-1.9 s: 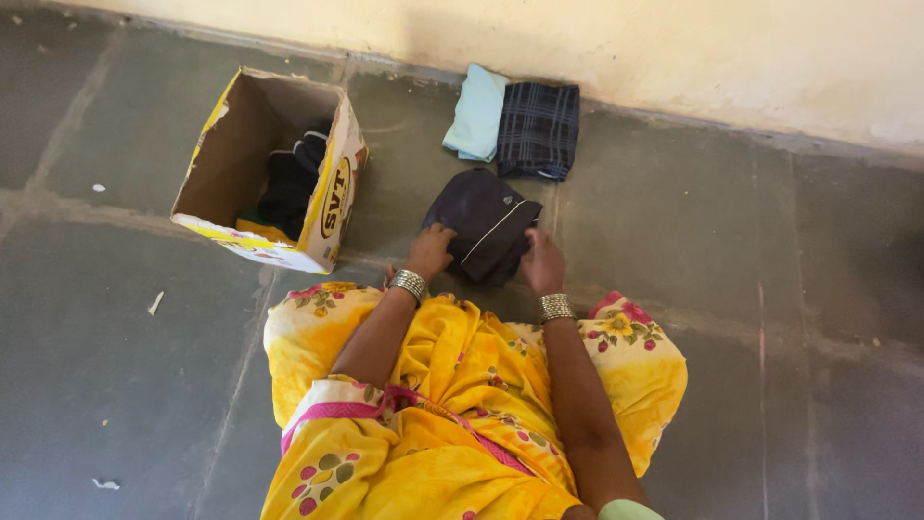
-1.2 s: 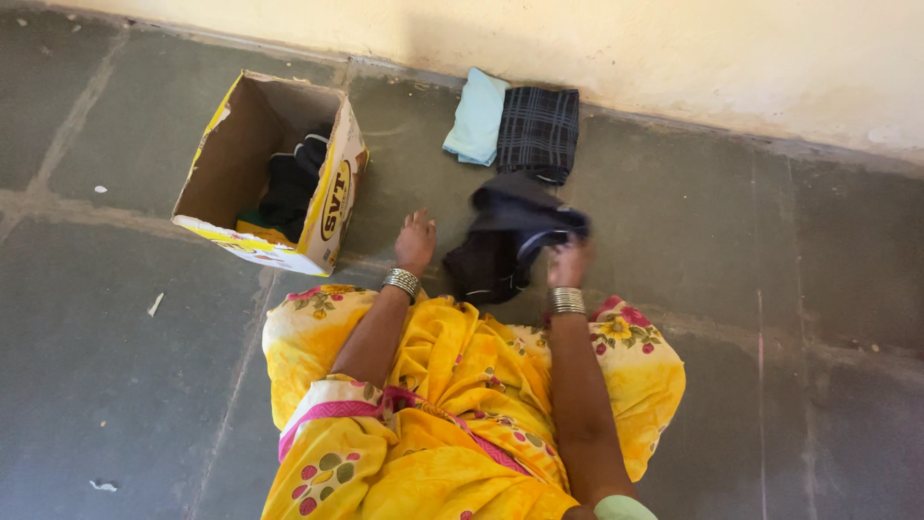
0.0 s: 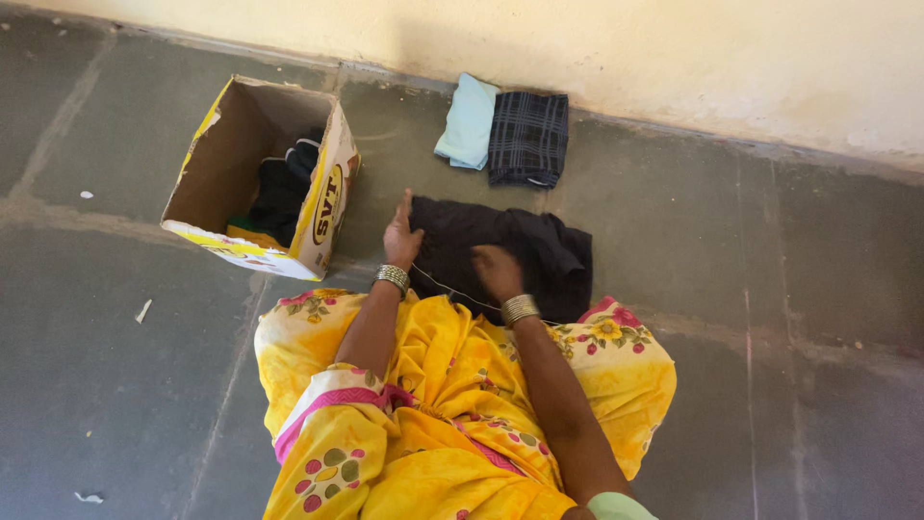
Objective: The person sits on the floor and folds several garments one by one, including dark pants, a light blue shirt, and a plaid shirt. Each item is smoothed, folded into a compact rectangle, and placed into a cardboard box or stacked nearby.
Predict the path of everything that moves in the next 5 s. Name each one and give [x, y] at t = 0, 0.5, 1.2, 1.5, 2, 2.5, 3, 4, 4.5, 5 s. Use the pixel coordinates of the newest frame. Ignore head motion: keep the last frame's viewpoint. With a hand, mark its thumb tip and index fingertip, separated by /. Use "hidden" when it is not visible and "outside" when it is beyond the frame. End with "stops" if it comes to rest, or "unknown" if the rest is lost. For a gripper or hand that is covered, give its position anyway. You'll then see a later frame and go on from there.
dark navy shorts with thin white piping: [502, 253] [486, 253] [497, 256] [501, 254] [492, 250] [493, 254] [490, 249] [522, 249] [521, 248] [489, 241]
left hand: [425, 232]/[404, 187] [407, 219]/[385, 222] [415, 232]/[396, 206] [429, 251]/[422, 203] [410, 243]/[412, 201] [407, 242]/[409, 204] [400, 234]/[390, 194] [458, 230]/[437, 206] [461, 248]/[443, 233] [444, 244]/[418, 224]
right hand: [480, 260]/[479, 248] [538, 247]/[551, 228] [515, 261]/[542, 229] [517, 258]/[540, 225] [524, 255]/[537, 216] [442, 296]/[441, 257] [534, 277]/[551, 237] [522, 242]/[540, 220] [474, 260]/[487, 232] [462, 264]/[462, 240]

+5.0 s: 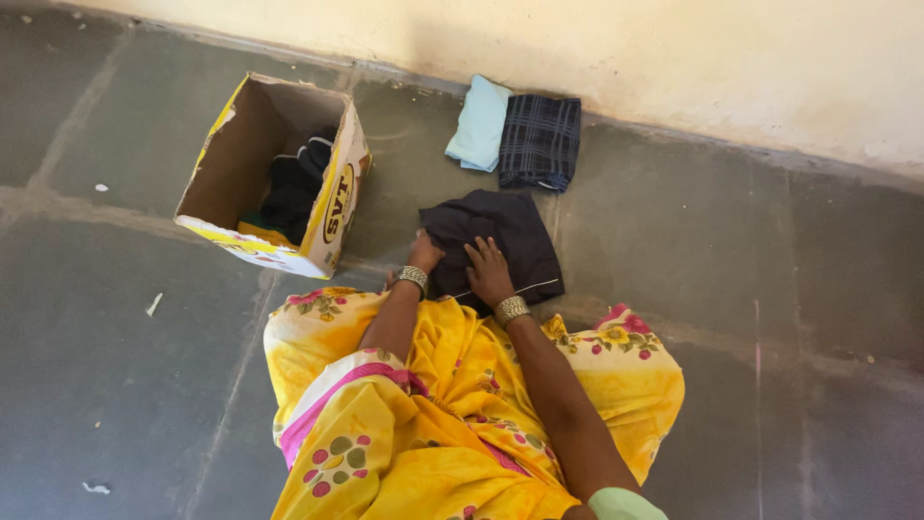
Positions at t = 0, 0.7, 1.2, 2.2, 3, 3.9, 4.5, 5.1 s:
dark navy shorts with thin white piping: [494, 246] [480, 239] [502, 246] [494, 249] [587, 257] [589, 155] [604, 163] [604, 163]
left hand: [448, 248]/[424, 226] [472, 240]/[471, 230] [486, 271]/[487, 258] [471, 295]/[462, 257] [452, 290]/[447, 254] [445, 297]/[446, 251] [461, 238]/[457, 213] [333, 159]/[324, 143]
right hand: [467, 268]/[467, 244] [493, 249]/[479, 247] [534, 246]/[545, 240] [476, 231]/[481, 209] [536, 295]/[539, 263] [556, 204]/[555, 175] [485, 299]/[484, 265] [482, 305]/[481, 263]

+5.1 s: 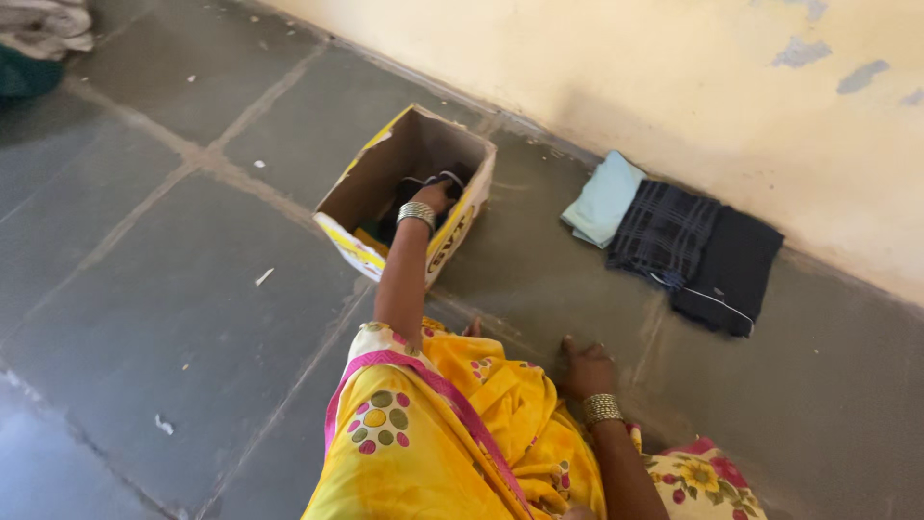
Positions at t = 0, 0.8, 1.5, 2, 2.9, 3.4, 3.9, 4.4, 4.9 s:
black garment with white-trimmed hems: [426, 199] [422, 154] [624, 330] [621, 328] [642, 326] [697, 407] [655, 387] [619, 363] [590, 346]
left hand: [459, 196]/[456, 179] [413, 132]/[415, 111] [566, 398]/[567, 399] [533, 329]/[531, 324] [527, 350]/[526, 329] [529, 350]/[527, 329] [534, 353]/[534, 332] [546, 310]/[545, 301] [483, 249]/[472, 242]
right hand: [555, 381]/[567, 337] [551, 392]/[566, 336] [556, 377]/[573, 366] [581, 358]/[584, 361] [749, 347]/[756, 337] [660, 366]/[684, 343] [640, 331]/[648, 322] [636, 326]/[628, 319] [666, 326]/[678, 319]

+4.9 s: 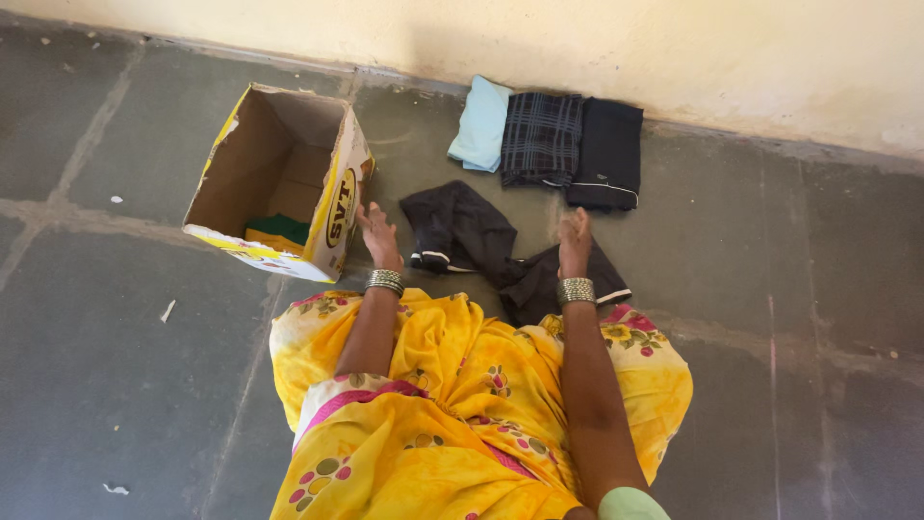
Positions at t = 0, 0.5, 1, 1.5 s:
left hand: [374, 205]/[365, 203] [443, 254]/[418, 217] [447, 258]/[451, 224] [416, 218]/[414, 205]
right hand: [564, 216]/[574, 206] [569, 266]/[577, 241] [510, 287]/[527, 258] [585, 267]/[562, 249]

